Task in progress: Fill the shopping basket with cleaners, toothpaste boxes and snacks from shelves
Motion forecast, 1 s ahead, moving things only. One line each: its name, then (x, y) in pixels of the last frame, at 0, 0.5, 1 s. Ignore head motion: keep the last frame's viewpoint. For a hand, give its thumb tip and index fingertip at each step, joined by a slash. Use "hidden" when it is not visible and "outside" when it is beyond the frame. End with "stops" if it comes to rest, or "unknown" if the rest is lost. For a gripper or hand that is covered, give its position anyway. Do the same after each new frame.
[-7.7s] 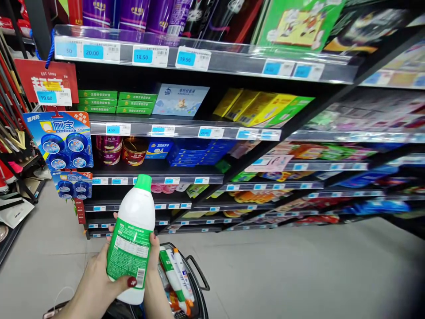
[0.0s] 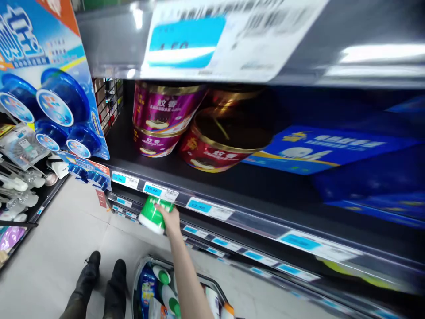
white disinfectant bottle with green cap and label: (156, 211) outside outside
right hand: (154, 202)/(157, 202) outside/(120, 294) outside/(94, 315)

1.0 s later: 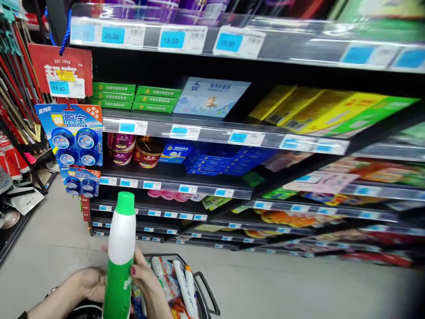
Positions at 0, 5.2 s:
right hand: (131, 271)/(121, 242) (150, 292)/(117, 238)

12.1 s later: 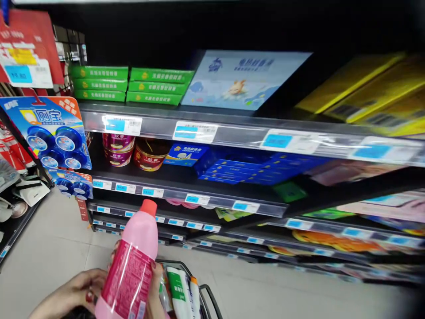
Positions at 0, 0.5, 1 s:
pink cleaner bottle with red cap: (131, 270) (115, 292) (99, 279)
left hand: (96, 294)/(112, 281) outside/(115, 317) (83, 297)/(102, 291)
right hand: (150, 257)/(124, 238) outside/(100, 240) unknown

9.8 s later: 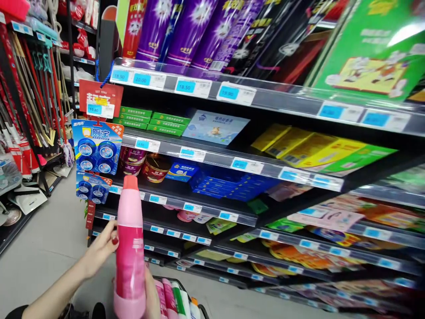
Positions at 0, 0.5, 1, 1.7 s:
pink cleaner bottle with red cap: (130, 251) (121, 254) (125, 243) (191, 295)
left hand: (123, 238)/(130, 228) (119, 253)/(124, 241) (127, 265)/(126, 246) (192, 288)/(204, 298)

